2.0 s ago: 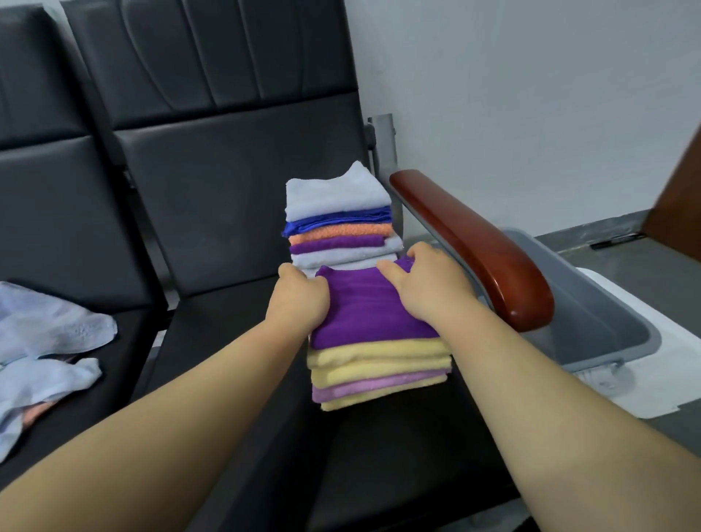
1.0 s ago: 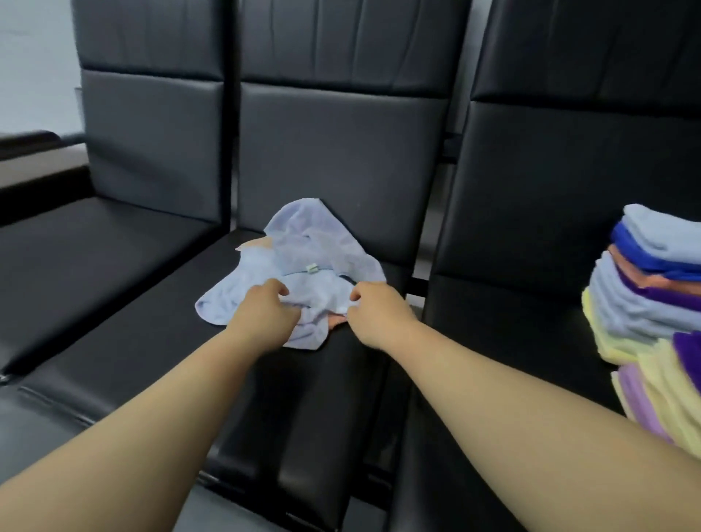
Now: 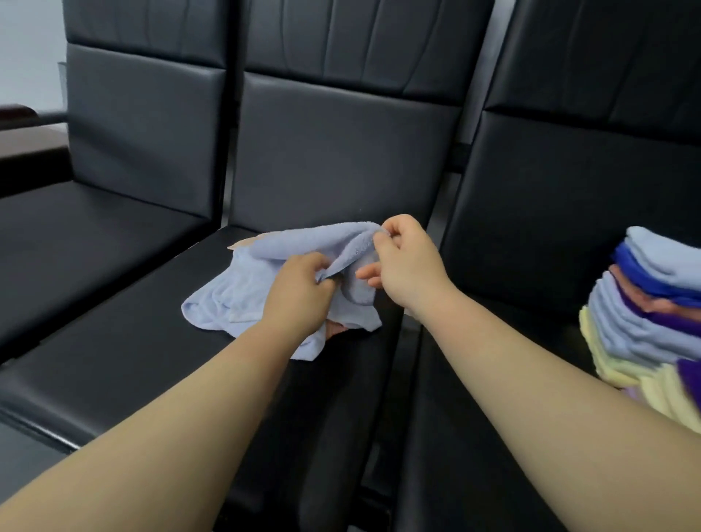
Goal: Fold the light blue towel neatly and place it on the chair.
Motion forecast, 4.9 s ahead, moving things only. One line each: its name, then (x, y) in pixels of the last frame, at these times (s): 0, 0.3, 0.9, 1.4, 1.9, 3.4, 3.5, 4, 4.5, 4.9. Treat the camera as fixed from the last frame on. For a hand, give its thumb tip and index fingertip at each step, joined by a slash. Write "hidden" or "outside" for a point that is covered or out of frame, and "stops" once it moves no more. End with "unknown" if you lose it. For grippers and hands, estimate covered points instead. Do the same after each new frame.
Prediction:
small light blue towel: (334, 247) (423, 299) (457, 383) (480, 282) (481, 386) (457, 445) (458, 446) (454, 443) (477, 447) (487, 462)
left hand: (331, 274)/(336, 274) (401, 311)/(395, 326) (424, 342)/(427, 358) (434, 237)/(453, 235) (409, 380)/(394, 389) (381, 359)/(389, 371) (391, 362)/(400, 371) (390, 367)/(386, 363) (461, 403)/(437, 380) (509, 430)/(479, 428)
right hand: (384, 230)/(379, 238) (480, 275)/(481, 282) (589, 440)/(596, 443) (622, 266)/(626, 275) (605, 509)/(615, 504) (598, 457)/(606, 472) (598, 450)/(597, 455) (587, 447)/(593, 443) (582, 457)/(598, 415) (593, 497)/(588, 493)

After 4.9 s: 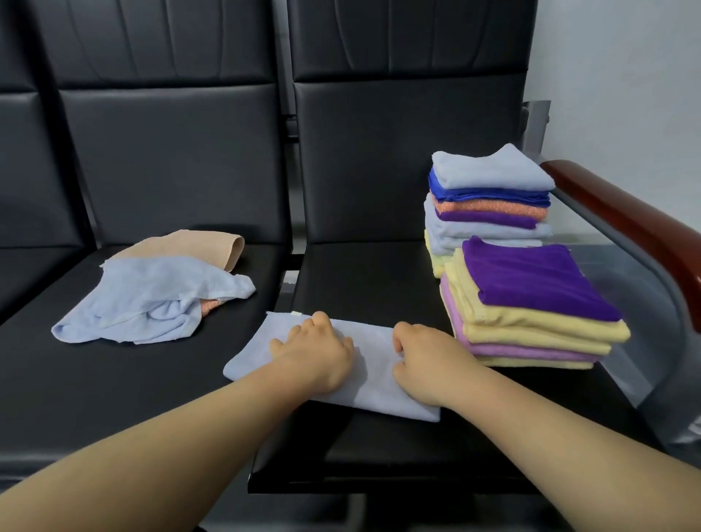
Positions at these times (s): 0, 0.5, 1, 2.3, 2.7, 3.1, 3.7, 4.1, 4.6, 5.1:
small light blue towel: (361, 367) (374, 356) (367, 339) (350, 359) (349, 349) (348, 350) (371, 291) (513, 256) (519, 277) (537, 270)
left hand: (344, 332)/(326, 339) (376, 334)/(388, 317) (353, 396)/(363, 365) (303, 323)/(304, 328) (309, 302)/(303, 315) (305, 306)/(293, 320) (319, 235)/(319, 260) (464, 203)/(455, 219) (478, 239)/(457, 242) (386, 259)/(366, 255)
right hand: (402, 355)/(399, 353) (406, 390)/(401, 391) (410, 390)/(396, 391) (380, 330)/(380, 338) (382, 321)/(393, 330) (376, 307)/(397, 325) (405, 261)/(413, 259) (555, 231)/(564, 233) (572, 244)/(584, 251) (445, 273)/(451, 256)

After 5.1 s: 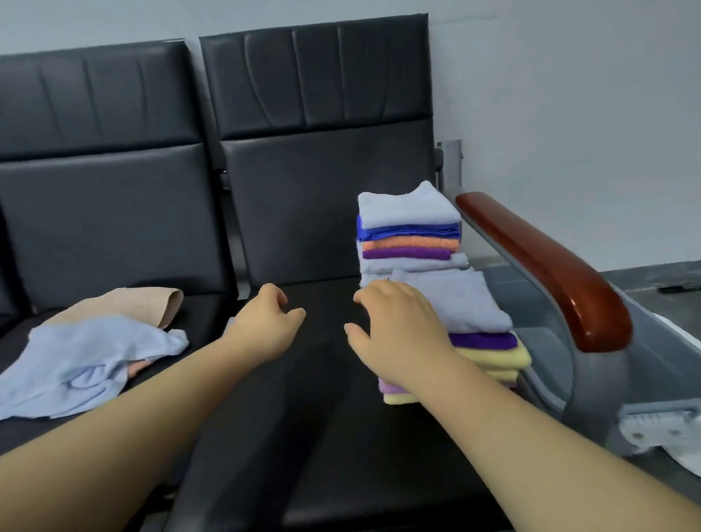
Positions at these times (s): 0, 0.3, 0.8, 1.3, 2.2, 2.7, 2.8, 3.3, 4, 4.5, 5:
large light blue towel: (77, 362) (77, 362) (112, 354) (123, 350) (216, 365) (266, 363) (294, 348) (330, 369) (301, 374) (296, 368) (296, 368)
left hand: (301, 304)/(284, 301) (134, 376)/(131, 366) (83, 389)/(81, 373) (49, 368)/(50, 377) (118, 359)/(118, 352) (174, 358)/(181, 370) (212, 341)/(218, 342) (285, 321)/(281, 333) (249, 345)/(240, 353) (239, 337)/(251, 339) (246, 381)/(244, 371)
right hand: (344, 316)/(354, 297) (206, 397)/(209, 372) (137, 353)/(143, 343) (130, 321)/(127, 332) (167, 323)/(173, 332) (253, 289)/(256, 304) (273, 273)/(273, 284) (299, 308)/(303, 318) (273, 355)/(291, 340) (279, 387)/(286, 366) (292, 354)/(300, 356)

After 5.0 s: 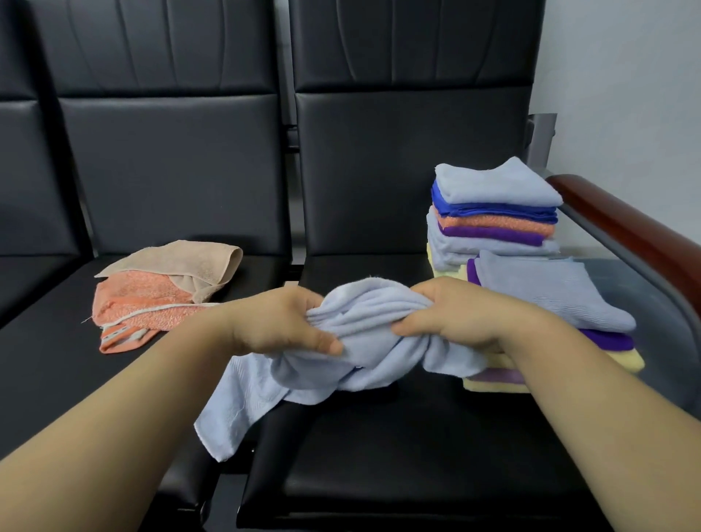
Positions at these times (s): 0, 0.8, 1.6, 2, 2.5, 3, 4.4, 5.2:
large light blue towel: (356, 340) (342, 323) (334, 330) (338, 332) (342, 314) (343, 308) (342, 160) (346, 381)
left hand: (345, 350)/(332, 339) (327, 294)/(334, 288) (337, 298)/(349, 282) (320, 282)/(334, 274) (323, 290)/(334, 279) (320, 301)/(324, 290) (284, 163)/(281, 154) (312, 360)/(294, 372)
right hand: (391, 329)/(400, 331) (372, 325)/(374, 318) (393, 332)/(413, 334) (378, 366)/(385, 345) (378, 350)/(376, 331) (366, 329)/(365, 318) (413, 160)/(426, 159) (380, 348)/(398, 365)

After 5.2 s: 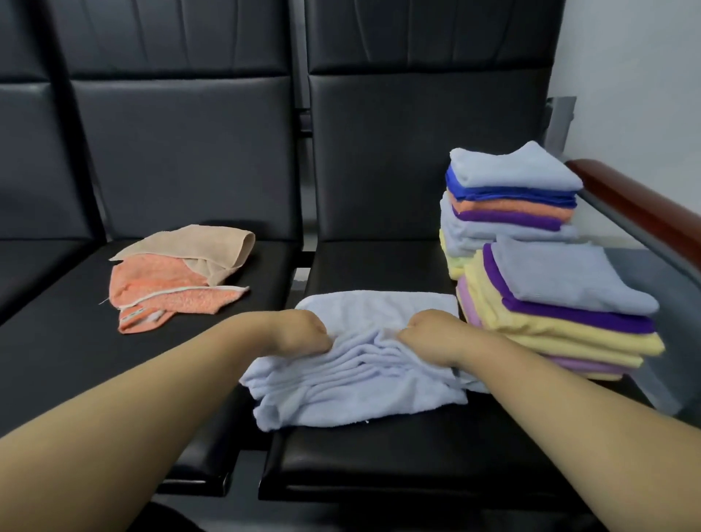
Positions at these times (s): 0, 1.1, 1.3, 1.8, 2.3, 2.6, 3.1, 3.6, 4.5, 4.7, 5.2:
large light blue towel: (361, 362) (359, 390) (360, 390) (362, 394) (361, 392) (357, 384) (347, 377) (331, 357) (323, 273) (329, 350) (328, 333)
left hand: (328, 341)/(311, 353) (292, 304)/(286, 317) (294, 306)/(288, 315) (322, 305)/(307, 312) (323, 307)/(314, 310) (309, 306)/(289, 297) (248, 309)/(241, 299) (203, 289)/(210, 297) (182, 230)/(187, 236) (211, 306)/(211, 315) (231, 272)/(234, 280)
right hand: (395, 330)/(413, 347) (416, 310)/(406, 297) (425, 307)/(416, 307) (427, 301)/(427, 309) (426, 309)/(428, 310) (425, 298)/(424, 297) (428, 292)/(422, 299) (424, 275)/(427, 274) (446, 254)/(448, 263) (432, 326)/(432, 335) (419, 273)/(416, 280)

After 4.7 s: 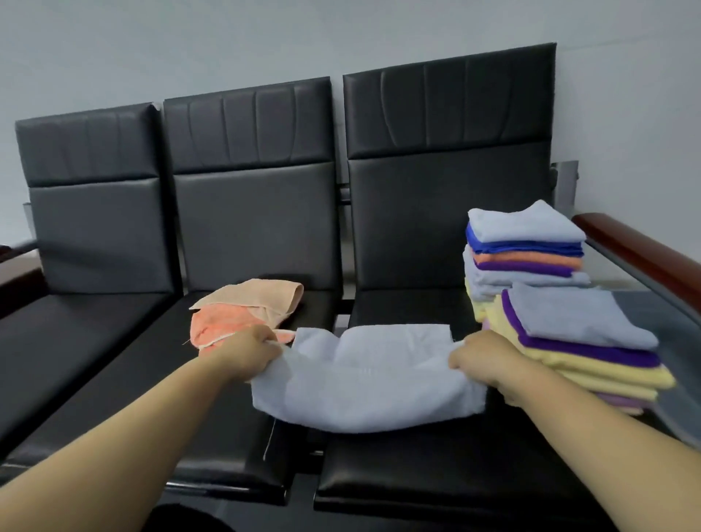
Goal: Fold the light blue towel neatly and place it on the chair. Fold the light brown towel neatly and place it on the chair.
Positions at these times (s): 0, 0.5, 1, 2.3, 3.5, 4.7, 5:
large light blue towel: (370, 382) (368, 373) (372, 370) (417, 369) (423, 306) (581, 317) (581, 317)
left hand: (276, 344)/(275, 351) (289, 317)/(291, 323) (299, 316)/(294, 319) (442, 309)/(439, 319) (377, 273)/(377, 283) (460, 272)/(444, 284) (336, 306)/(327, 308)
right hand: (458, 361)/(459, 370) (445, 316)/(442, 322) (442, 315)/(449, 315) (478, 306)/(464, 322) (469, 264)/(478, 259) (518, 289)/(530, 282) (384, 318)/(390, 303)

